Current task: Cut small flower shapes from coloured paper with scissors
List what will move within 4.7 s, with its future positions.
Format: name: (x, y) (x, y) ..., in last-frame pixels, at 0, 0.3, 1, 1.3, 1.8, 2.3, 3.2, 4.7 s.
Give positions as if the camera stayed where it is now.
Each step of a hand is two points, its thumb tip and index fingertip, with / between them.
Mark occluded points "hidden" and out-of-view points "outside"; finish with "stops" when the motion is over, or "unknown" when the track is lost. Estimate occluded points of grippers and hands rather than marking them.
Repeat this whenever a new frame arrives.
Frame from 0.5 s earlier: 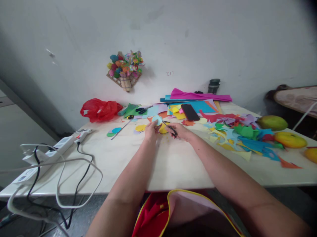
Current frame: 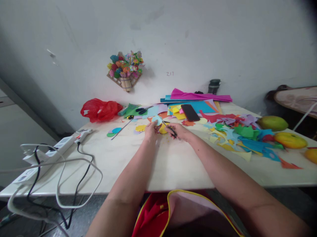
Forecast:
black-handled scissors: (170, 129) (171, 129) (178, 130) (178, 132) (178, 134) stops
light blue paper flower: (157, 120) (157, 121) (158, 124) (159, 126) (161, 130) (162, 130) (161, 129) (158, 125)
left hand: (158, 120)/(155, 121) (157, 120)/(155, 121) (158, 124)/(155, 123) (159, 126)/(157, 125) (162, 130)/(159, 129) (162, 130)/(158, 130) (162, 129)/(158, 129) (158, 126)/(156, 125)
right hand: (163, 129)/(165, 130) (165, 128)/(165, 130) (174, 135)/(176, 135) (176, 139)/(177, 137) (176, 142)/(177, 139) stops

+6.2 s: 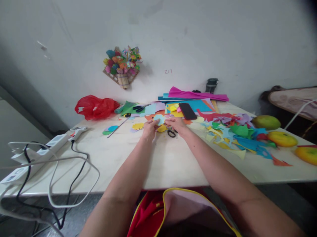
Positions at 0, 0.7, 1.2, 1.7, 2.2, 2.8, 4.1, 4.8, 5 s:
right hand: (165, 121)/(163, 122) (166, 121)/(166, 122) (166, 121)/(167, 122) (178, 119)/(177, 122) (162, 124)/(163, 125) (161, 125)/(164, 124) (173, 121)/(173, 123) (173, 132)/(173, 127) (172, 132)/(170, 126)

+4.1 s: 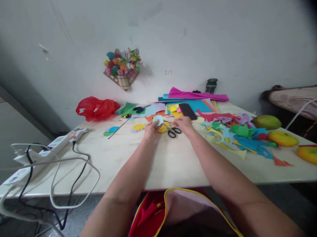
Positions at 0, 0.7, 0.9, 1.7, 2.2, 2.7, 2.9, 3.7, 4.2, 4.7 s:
black-handled scissors: (172, 131) (171, 130) (170, 130) (175, 119) (170, 123) (171, 118) (172, 118) (172, 120) (167, 126) (165, 128)
light blue paper flower: (158, 120) (158, 122) (157, 123) (162, 126) (166, 132) (164, 126) (164, 126) (158, 122) (152, 119) (152, 119)
right hand: (173, 121)/(173, 123) (173, 133)/(173, 127) (173, 132)/(171, 127) (168, 122)/(169, 121) (164, 128)/(166, 121) (165, 121)/(168, 117) (165, 119)/(169, 116) (164, 119)/(168, 121) (160, 125)/(163, 129) (159, 128)/(162, 132)

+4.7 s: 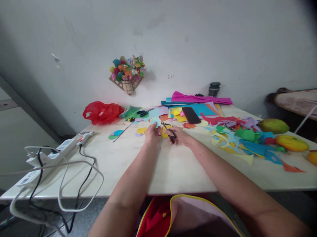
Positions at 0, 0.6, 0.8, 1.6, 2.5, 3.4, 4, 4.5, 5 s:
right hand: (163, 131)/(166, 136) (162, 132)/(167, 136) (162, 133)/(167, 136) (162, 133)/(166, 135) (163, 134)/(166, 135) (162, 133)/(166, 135) (161, 132)/(165, 134) (163, 132)/(167, 136) (172, 136)/(176, 137)

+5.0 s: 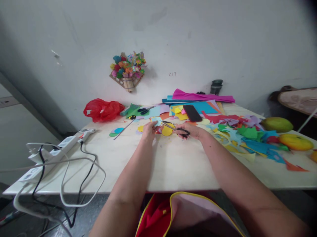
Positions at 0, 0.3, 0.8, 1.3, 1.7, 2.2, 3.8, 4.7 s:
light blue paper flower: (157, 121) (158, 123) (160, 126) (162, 127) (162, 128) (162, 127) hidden (160, 124)
left hand: (158, 121)/(155, 121) (158, 124)/(157, 122) (159, 127)/(159, 124) stops
right hand: (173, 134)/(177, 135) (176, 136)/(175, 136) (177, 139)/(176, 138) (177, 140)/(176, 139) (176, 140)/(175, 139) (175, 140)/(175, 139) (172, 139)/(172, 137) (173, 131)/(174, 130)

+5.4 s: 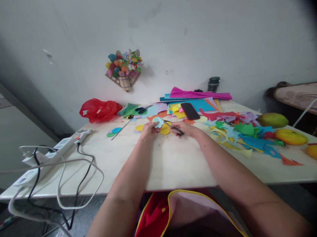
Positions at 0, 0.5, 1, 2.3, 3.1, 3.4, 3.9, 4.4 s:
black-handled scissors: (174, 128) (174, 127) (173, 128) (173, 128) (173, 127) (173, 128) (172, 127) (177, 122)
right hand: (168, 132)/(171, 131) (168, 131)/(172, 131) (168, 131)/(172, 131) (168, 131)/(171, 131) (167, 132)/(169, 131) (166, 132)/(169, 131) (167, 130)/(169, 131) (171, 128)/(173, 124)

